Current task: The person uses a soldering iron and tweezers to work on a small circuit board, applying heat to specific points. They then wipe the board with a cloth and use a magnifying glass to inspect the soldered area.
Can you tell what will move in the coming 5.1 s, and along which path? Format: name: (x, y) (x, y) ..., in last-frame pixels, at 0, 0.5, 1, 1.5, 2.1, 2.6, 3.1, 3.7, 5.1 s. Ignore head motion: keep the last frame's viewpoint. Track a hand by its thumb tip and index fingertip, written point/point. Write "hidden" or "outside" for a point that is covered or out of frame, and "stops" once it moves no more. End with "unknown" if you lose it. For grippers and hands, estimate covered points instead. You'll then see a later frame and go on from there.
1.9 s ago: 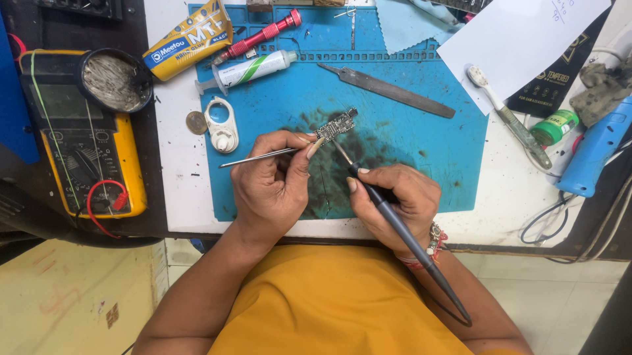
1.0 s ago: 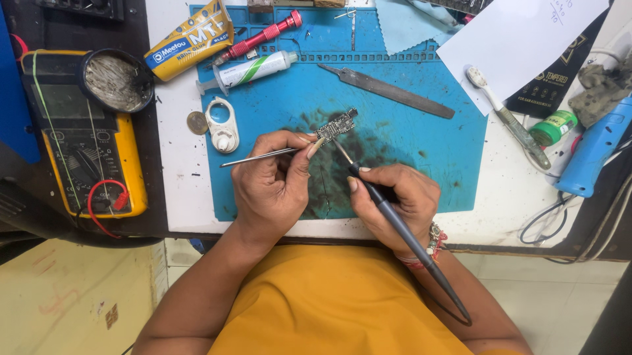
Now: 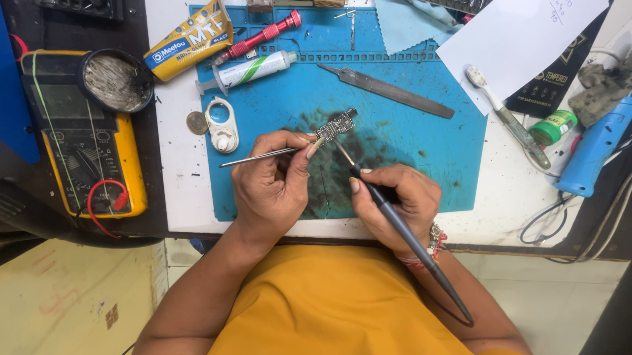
black soldering iron: (396, 219) (394, 217) (393, 216) (393, 218) (393, 218) (393, 217) (398, 216) (413, 220) hidden
metal tweezers: (266, 155) (265, 155) (265, 155) (265, 155) (265, 155) (265, 154) (266, 152) (208, 183) (202, 278)
small circuit board: (330, 129) (329, 129) (329, 128) (329, 128) (329, 128) (329, 128) (331, 127) (303, 152) hidden
left hand: (310, 145)/(301, 139) (310, 146)/(301, 138) (311, 145)/(302, 139) (310, 145)/(301, 139) (310, 145)/(301, 139) (310, 145)/(301, 139) (310, 143)/(301, 137) (263, 170)/(243, 161) (248, 257)/(234, 244)
right hand: (356, 178)/(368, 175) (354, 178)/(366, 172) (353, 178)/(365, 173) (353, 179)/(365, 174) (353, 179)/(365, 173) (352, 178)/(364, 173) (359, 174)/(373, 171) (332, 177)/(352, 172) unknown

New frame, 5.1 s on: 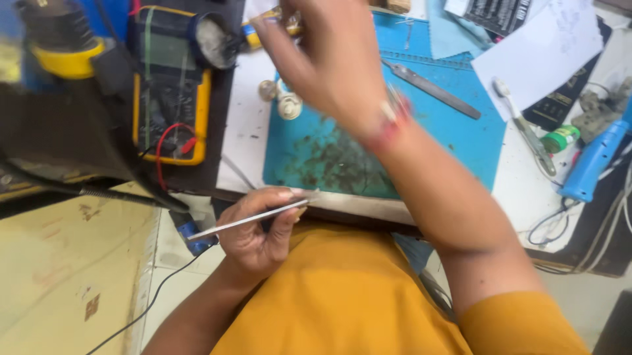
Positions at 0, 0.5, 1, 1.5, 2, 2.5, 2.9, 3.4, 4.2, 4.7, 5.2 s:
metal tweezers: (252, 218) (451, 189) (476, 108) (499, 147) (486, 228) (425, 233) (410, 221) (391, 192) (375, 210) (447, 152) (430, 158)
light blue cloth: (450, 34) (450, 34) (450, 34) (439, 54) (394, 218) (386, 217) (378, 210) (377, 193) (401, 191) (449, 124) (419, 137)
left hand: (295, 206)/(285, 192) (411, 209)/(411, 156) (369, 179)/(370, 169) (376, 172)/(376, 158) (418, 190)/(429, 185) (395, 189)/(406, 188) (387, 199)/(396, 195) (381, 179)/(392, 172) (379, 233)/(376, 211) (364, 146)/(364, 130) (361, 143)/(362, 129)

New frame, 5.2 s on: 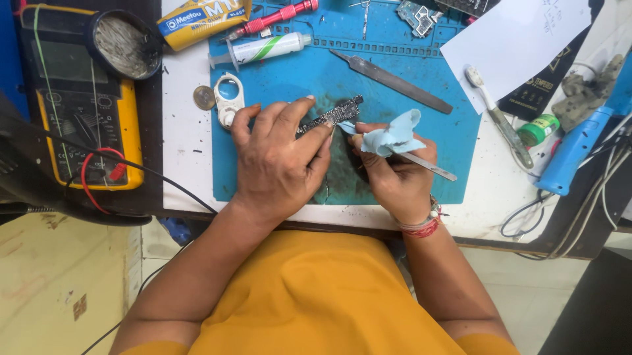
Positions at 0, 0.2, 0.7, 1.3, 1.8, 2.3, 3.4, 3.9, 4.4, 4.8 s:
metal tweezers: (407, 156) (410, 159) (410, 162) (401, 184) (374, 183) (374, 182) (405, 177) stops
light blue cloth: (393, 136) (389, 147) (382, 156) (375, 181) (351, 175) (350, 174) (383, 169) (378, 166) stops
small circuit board: (329, 118) (328, 117) (327, 120) (326, 110) (325, 101) stops
right hand: (359, 141)/(361, 132) (364, 140)/(361, 135) (359, 145)/(359, 132) (356, 161)/(358, 139) (347, 164)/(342, 137) (345, 163)/(341, 135) (361, 150)/(366, 123) (355, 146)/(360, 127) stops

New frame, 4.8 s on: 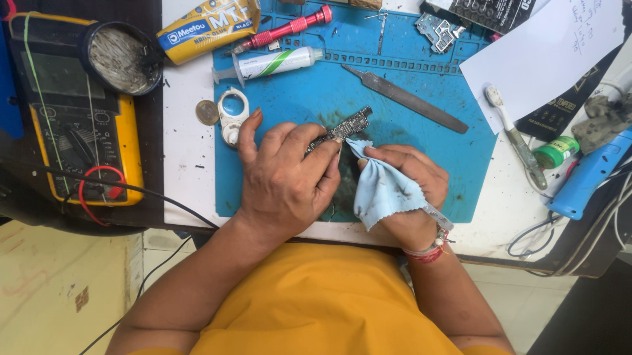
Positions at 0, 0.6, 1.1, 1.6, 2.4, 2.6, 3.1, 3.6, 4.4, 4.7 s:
metal tweezers: (415, 197) (415, 200) (396, 194) stops
light blue cloth: (385, 189) (383, 189) (367, 194) stops
right hand: (362, 167)/(368, 147) (363, 170)/(376, 153) (359, 178)/(366, 163) stops

